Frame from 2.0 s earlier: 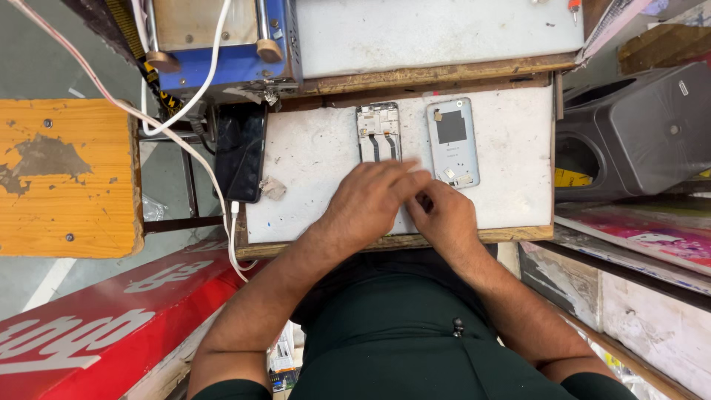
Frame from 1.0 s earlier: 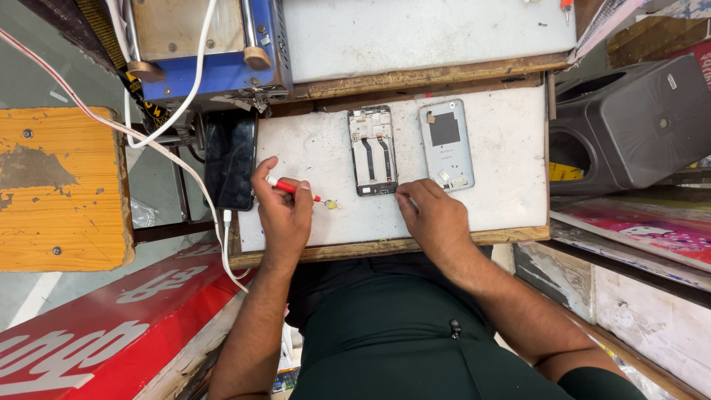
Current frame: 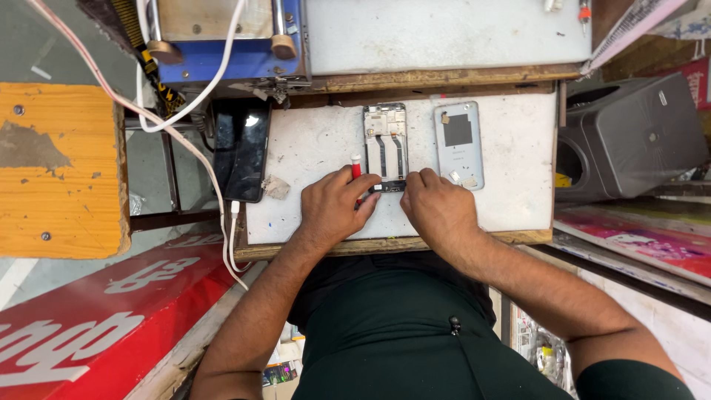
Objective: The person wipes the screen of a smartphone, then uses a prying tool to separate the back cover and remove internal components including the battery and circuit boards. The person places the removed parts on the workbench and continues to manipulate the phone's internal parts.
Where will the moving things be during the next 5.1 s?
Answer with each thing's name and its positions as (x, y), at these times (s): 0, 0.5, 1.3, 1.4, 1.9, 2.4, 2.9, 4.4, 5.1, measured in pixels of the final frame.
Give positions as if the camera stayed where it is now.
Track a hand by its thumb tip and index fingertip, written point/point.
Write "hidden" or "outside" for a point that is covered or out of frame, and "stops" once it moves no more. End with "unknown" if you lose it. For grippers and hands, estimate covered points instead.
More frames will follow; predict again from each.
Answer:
red precision screwdriver: (357, 174) (358, 175) (354, 177) (355, 176) (353, 178) (353, 180) (321, 172) stops
opened smartphone frame: (386, 147) (386, 146) (386, 148) (386, 148) (385, 150) (384, 151) (384, 152) (382, 159) (376, 167)
left hand: (376, 198)/(377, 180) (378, 194)/(378, 177) (379, 194)/(375, 176) (381, 194)/(375, 176) (378, 195)/(373, 175) (380, 195)/(373, 176) (346, 191)/(329, 163) (399, 182)/(354, 141) (393, 193)/(349, 144)
right hand: (408, 193)/(419, 189) (411, 191)/(419, 188) (467, 164)/(471, 158) (470, 166)/(471, 158) (398, 196)/(398, 179) (398, 196)/(399, 178) (391, 198)/(391, 178) (410, 207)/(406, 185) (404, 211)/(400, 194)

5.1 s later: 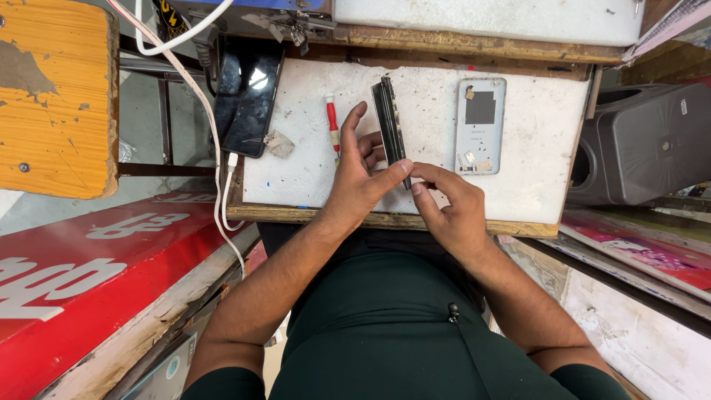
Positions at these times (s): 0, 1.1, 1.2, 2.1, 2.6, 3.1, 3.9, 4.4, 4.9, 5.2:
opened smartphone frame: (393, 131) (400, 129) (399, 130) (380, 116) (400, 143) (373, 122) (429, 143) (436, 172) (471, 159) (468, 162)
phone display panel with silver back: (382, 128) (391, 127) (391, 128) (364, 112) (379, 135) (352, 116) (413, 131) (333, 82) (395, 39) (405, 69)
small green circuit board with flex cable: hidden hidden hidden hidden (395, 196) (379, 172) hidden hidden hidden hidden
left hand: (405, 165)/(364, 107) (416, 172)/(366, 108) (416, 173)/(367, 109) (387, 158)/(350, 87) (384, 177)/(385, 109) (366, 150)/(355, 94) (401, 169)/(396, 139) (347, 120)/(347, 122) (386, 77)/(395, 74) (395, 106)/(405, 102)
right hand: (414, 185)/(412, 166) (419, 184)/(419, 167) (419, 184)/(419, 169) (453, 127)/(448, 113) (404, 138)/(411, 120) (413, 190)/(417, 190) (423, 164)/(458, 93) (407, 198)/(471, 162) (435, 184)/(528, 183) (429, 181)/(499, 184)

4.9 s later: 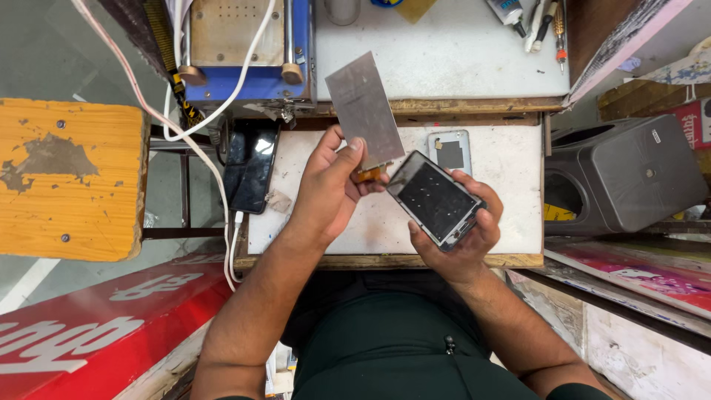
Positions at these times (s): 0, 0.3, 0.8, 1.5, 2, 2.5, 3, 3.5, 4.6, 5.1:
opened smartphone frame: (434, 199) (435, 201) (419, 208) (386, 215) (397, 216) (352, 180) stops
small black speaker module: (403, 176) (403, 176) (403, 176) (403, 176) (403, 176) (403, 176) (405, 172) (437, 171) (444, 171) (444, 171)
phone display panel with silver back: (364, 110) (376, 131) (353, 110) (259, 20) (255, 30) stops
small green circuit board with flex cable: hidden hidden hidden hidden hidden (344, 219) (339, 215) (348, 218) (350, 215) (357, 213)
left hand: (357, 140)/(365, 136) (367, 161)/(376, 157) (349, 139)/(352, 137) outside (385, 243)/(381, 208) (341, 198)/(326, 177) (325, 213)/(320, 195) (341, 223)/(344, 208) (341, 215)/(342, 205) (355, 223)/(350, 204)
right hand: (411, 223)/(479, 214) (406, 221)/(459, 217) (406, 233)/(450, 225) (389, 238)/(420, 193) (404, 218)/(416, 189) (419, 194)/(417, 176) (417, 182)/(417, 165) (437, 189)/(441, 168) (360, 226)/(359, 202) (366, 223)/(364, 206)

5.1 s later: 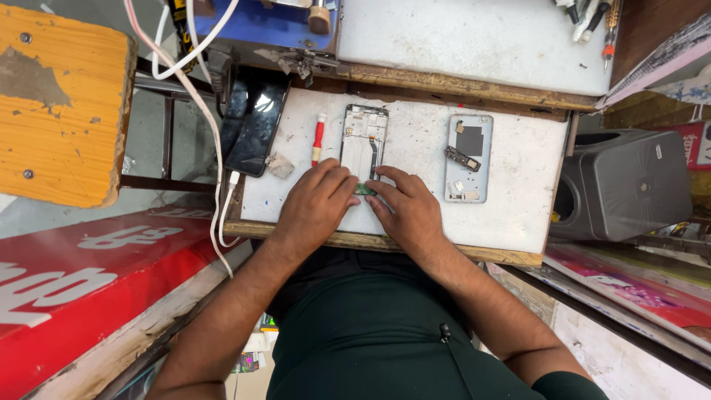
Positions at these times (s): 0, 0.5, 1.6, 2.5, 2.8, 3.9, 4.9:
opened smartphone frame: (362, 149) (380, 166) (390, 163) (386, 180) (384, 181) (376, 178) (372, 177)
small green circuit board with flex cable: (362, 190) (385, 192) hidden (401, 205) (395, 216) hidden (355, 165)
left hand: (359, 201)/(356, 180) (375, 200)/(369, 182) (379, 205)/(376, 201) (395, 214)/(390, 197) (395, 228)/(385, 212) (388, 214)/(384, 206) (365, 164)/(364, 166)
right hand: (369, 202)/(370, 184) (393, 197)/(391, 182) (411, 189)/(404, 178) (407, 213)/(406, 186) (402, 216)/(402, 197) (403, 218)/(410, 179) (400, 211)/(395, 187)

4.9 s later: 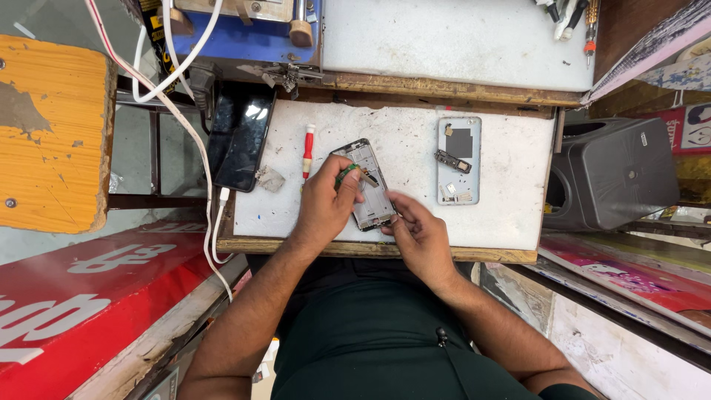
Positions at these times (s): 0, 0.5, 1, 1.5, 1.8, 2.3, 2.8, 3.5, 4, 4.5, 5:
opened smartphone frame: (364, 184) (365, 182) (362, 172) (367, 160) stops
small green circuit board with flex cable: (347, 173) (330, 148) (297, 128) (391, 205) (384, 202) (383, 213) (382, 219) (392, 228) (391, 231) (389, 231) (403, 237)
left hand: (356, 171)/(355, 174) (331, 152)/(337, 154) (306, 132)/(308, 126) (383, 211)/(390, 205) (384, 209)/(380, 196) (386, 219)/(386, 208) (386, 223)/(385, 212) (390, 234)/(394, 215) (390, 237)/(396, 212) (390, 236)/(394, 205) (394, 247)/(402, 227)
right hand: (394, 217)/(388, 193) (395, 216)/(384, 203) (393, 207)/(387, 179) (410, 207)/(403, 172) (406, 197)/(405, 168) (415, 195)/(409, 197) (405, 210)/(402, 198) (431, 179)/(431, 166) (413, 211)/(406, 211) (405, 215)/(398, 198) (403, 201)/(391, 185)

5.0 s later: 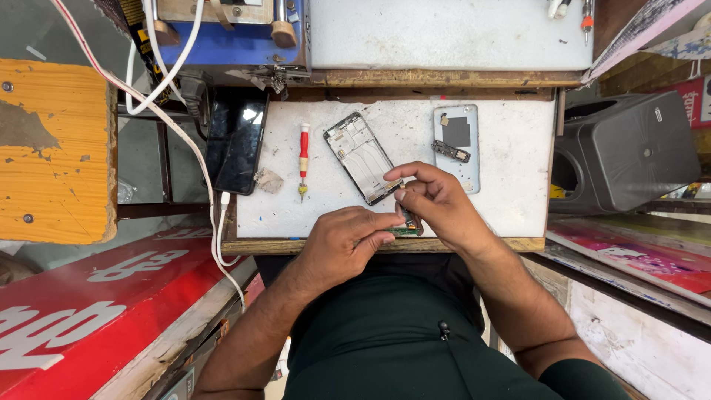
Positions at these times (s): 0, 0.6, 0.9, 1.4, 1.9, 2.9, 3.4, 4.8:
small green circuit board with flex cable: (402, 231) (380, 192) (378, 197) (384, 193) (406, 187) (409, 205) (421, 205) hidden
left hand: (393, 241)/(400, 221) (369, 201)/(368, 195) (375, 197)/(367, 194) (373, 202)/(370, 186) (384, 207)/(387, 192) (391, 209)/(393, 196) (351, 190)/(341, 172) (342, 230)/(342, 221)
right hand: (401, 195)/(388, 179) (387, 212)/(378, 202) (382, 209)/(375, 198) (387, 207)/(381, 205) (398, 200)/(394, 204) (394, 209)/(394, 199) (408, 211)/(404, 204) (456, 184)/(458, 166)

